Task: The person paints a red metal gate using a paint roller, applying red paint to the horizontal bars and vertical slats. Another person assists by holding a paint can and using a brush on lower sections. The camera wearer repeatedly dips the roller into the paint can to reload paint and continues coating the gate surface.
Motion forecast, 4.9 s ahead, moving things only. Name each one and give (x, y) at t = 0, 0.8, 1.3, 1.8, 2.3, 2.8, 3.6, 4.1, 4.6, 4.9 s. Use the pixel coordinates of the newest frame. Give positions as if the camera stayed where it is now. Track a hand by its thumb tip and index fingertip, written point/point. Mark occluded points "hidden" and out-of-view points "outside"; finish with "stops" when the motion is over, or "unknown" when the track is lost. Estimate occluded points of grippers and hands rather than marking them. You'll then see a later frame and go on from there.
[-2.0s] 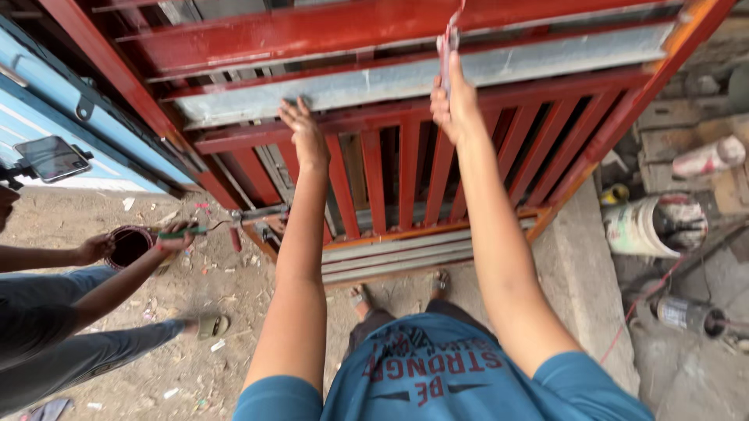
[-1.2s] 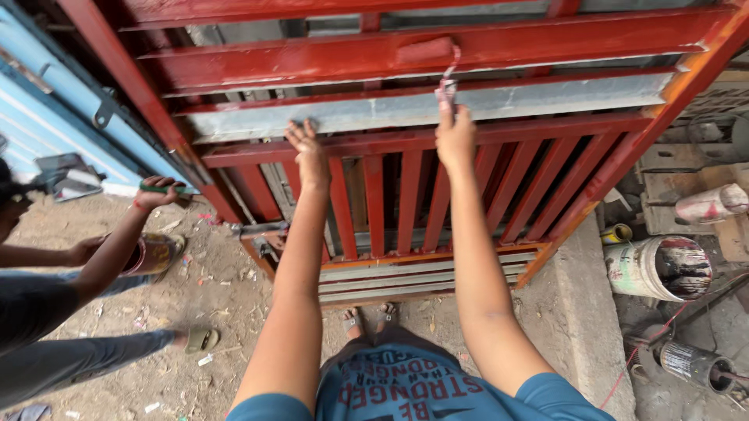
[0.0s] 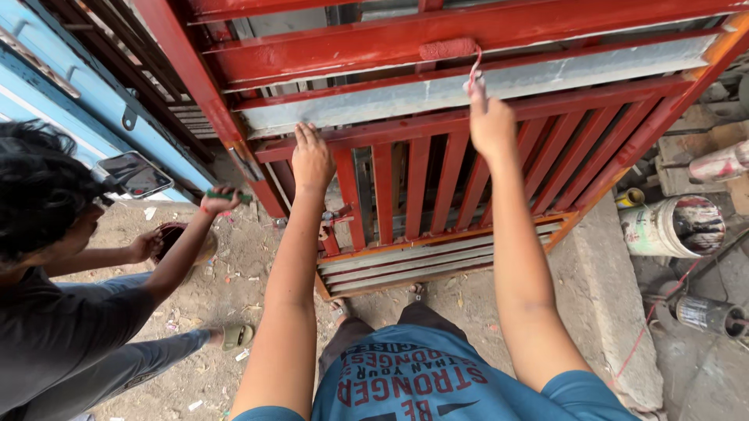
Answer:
small red paint roller with pale handle: (473, 77) (427, 72) (391, 80) (366, 93) (354, 95) (329, 74) (279, 84) (337, 96) (358, 98) (392, 102)
left hand: (321, 145)/(307, 119) (336, 139)/(330, 128) (332, 136)/(323, 120) (333, 136)/(322, 117) (340, 142)/(328, 123) (331, 146)/(321, 113) (328, 141)/(318, 106) (323, 152)/(312, 112) (314, 153)/(288, 114) (308, 151)/(285, 114)
right hand: (473, 87)/(474, 111) (423, 96)/(436, 114) (394, 98)/(410, 115) (362, 109)/(384, 122) (345, 110)/(363, 126) (327, 102)/(349, 118) (278, 108)/(302, 119) (334, 117)/(355, 131) (356, 113)/(374, 125) (394, 134)/(396, 140)

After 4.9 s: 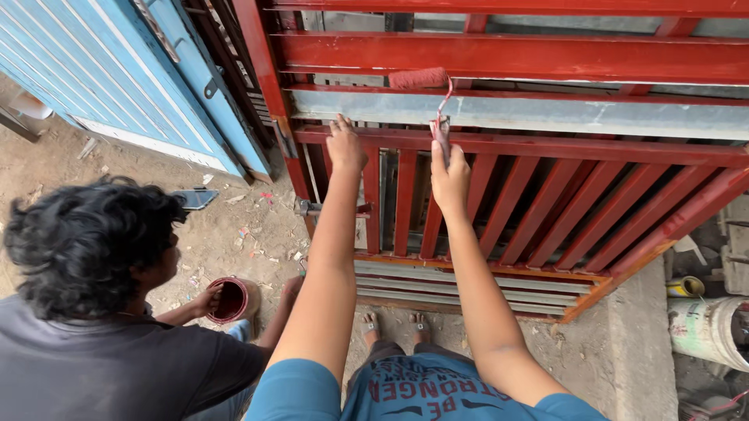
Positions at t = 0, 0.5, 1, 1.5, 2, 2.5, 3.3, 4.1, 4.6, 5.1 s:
small red paint roller with pale handle: (440, 111) (353, 77) (391, 73) (484, 171) (578, 241) (591, 223) (498, 297) (686, 255) outside outside
left hand: (357, 147)/(344, 109) (363, 146)/(349, 108) (362, 151)/(352, 112) (360, 152)/(341, 113) (350, 163)/(353, 123) (347, 311)/(339, 300) outside outside (490, 373)/(471, 364) outside
right hand: (435, 139)/(436, 148) (345, 78)/(354, 95) (378, 84)/(390, 99) (486, 199)/(479, 199) (578, 276)/(578, 270) (592, 259)/(592, 249) (526, 329)/(515, 313) (693, 294)/(719, 271) outside (711, 112)/(715, 113)

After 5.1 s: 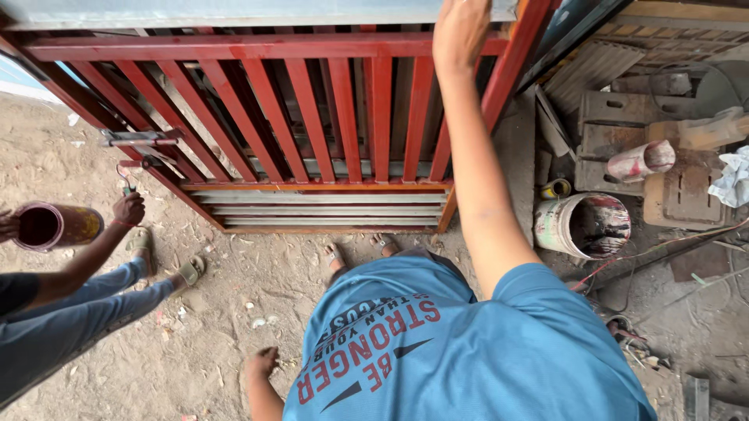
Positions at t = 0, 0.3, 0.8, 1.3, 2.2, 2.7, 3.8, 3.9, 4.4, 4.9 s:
left hand: (284, 335)/(281, 338) (276, 312)/(270, 315) (309, 86)/(303, 49) (330, 74)/(323, 30) (326, 81)/(325, 33) (323, 67)/(326, 32) (311, 79)/(327, 38) stops
right hand: outside outside (388, 16)/outside (323, 38)/outside (344, 30)/outside (322, 9)/outside outside (375, 2)/outside (411, 19)/outside (423, 19)/outside

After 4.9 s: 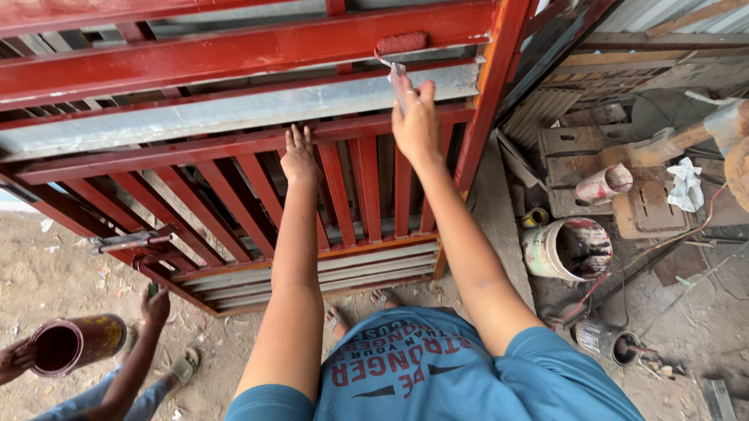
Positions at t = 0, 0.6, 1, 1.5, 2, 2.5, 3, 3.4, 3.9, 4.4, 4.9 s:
small red paint roller with pale handle: (396, 69) (444, 69) (438, 129) (443, 105) (445, 106) (444, 106) (437, 106) (434, 117) (445, 117) (442, 113) (448, 113)
left hand: (300, 161)/(306, 123) (298, 156)/(304, 119) (304, 166)/(297, 126) (298, 174)/(292, 130) (301, 177)/(293, 131) (304, 177)/(294, 130) (299, 176)/(292, 132) stops
right hand: (398, 102)/(402, 72) (451, 112)/(463, 87) (451, 163)/(458, 150) (444, 135)/(460, 120) (443, 132)/(447, 132) (440, 132)/(446, 143) (435, 134)/(444, 142) (434, 141)/(443, 152) (446, 135)/(455, 131) (442, 131)/(451, 136) (450, 131)/(456, 136)

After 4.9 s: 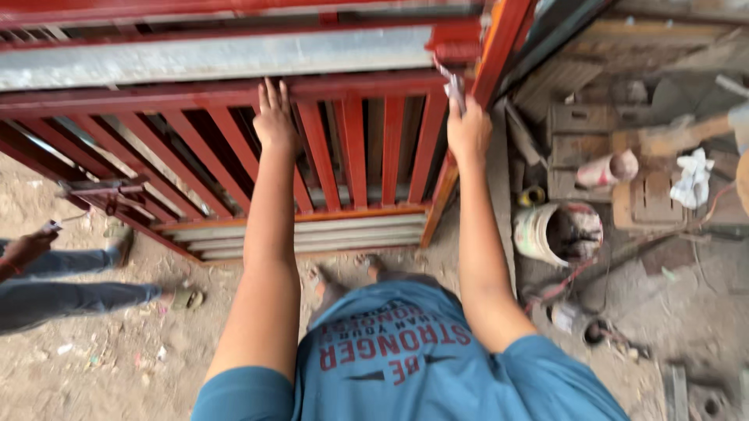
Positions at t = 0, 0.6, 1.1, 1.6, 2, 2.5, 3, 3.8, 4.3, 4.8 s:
small red paint roller with pale handle: (452, 77) (453, 82) (439, 97) (442, 89) (425, 80) (424, 73) (406, 72) (378, 69) (357, 82) (327, 79)
left hand: (281, 128)/(281, 81) (274, 121)/(283, 73) (301, 137)/(302, 89) (321, 105)/(306, 65) (263, 99)/(266, 56) (266, 91)/(269, 53) (278, 99)/(271, 51) (199, 126)/(188, 105) (238, 97)/(231, 54) (246, 90)/(251, 52)
right hand: (451, 99)/(458, 105) (453, 102)/(460, 98) (441, 123)/(447, 121) (446, 111)/(457, 103) (424, 97)/(433, 103) (421, 87)/(432, 101) (404, 86)/(414, 100) (373, 85)/(387, 95) (352, 90)/(362, 100) (324, 93)/(335, 102)

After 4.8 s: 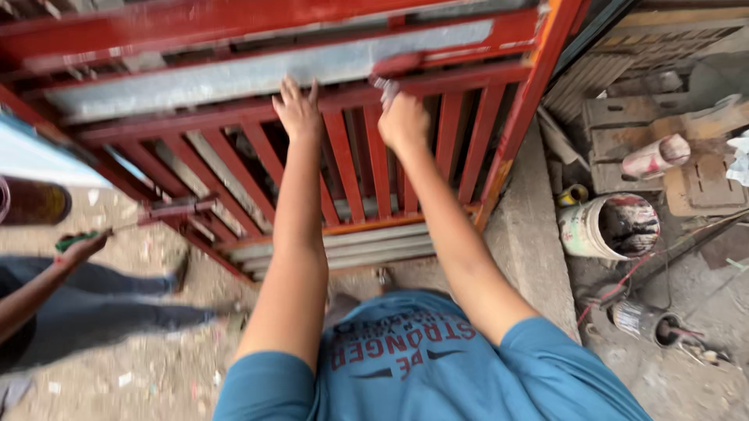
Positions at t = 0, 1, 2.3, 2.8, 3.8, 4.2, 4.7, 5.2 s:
small red paint roller with pale handle: (387, 83) (384, 95) (359, 91) (355, 90) (339, 106) (327, 97) (329, 98) (312, 104)
left hand: (310, 103)/(315, 68) (331, 88)/(336, 75) (253, 117)/(239, 95) (255, 123)/(238, 98) (241, 122)/(235, 94) (223, 118)/(209, 90) (228, 116)/(214, 87) (226, 114)/(218, 87)
right hand: (386, 96)/(394, 105) (377, 105)/(389, 114) (358, 104)/(372, 111) (354, 104)/(367, 117) (340, 131)/(357, 122) (325, 111)/(341, 112) (326, 115)/(341, 118) (308, 116)/(324, 117)

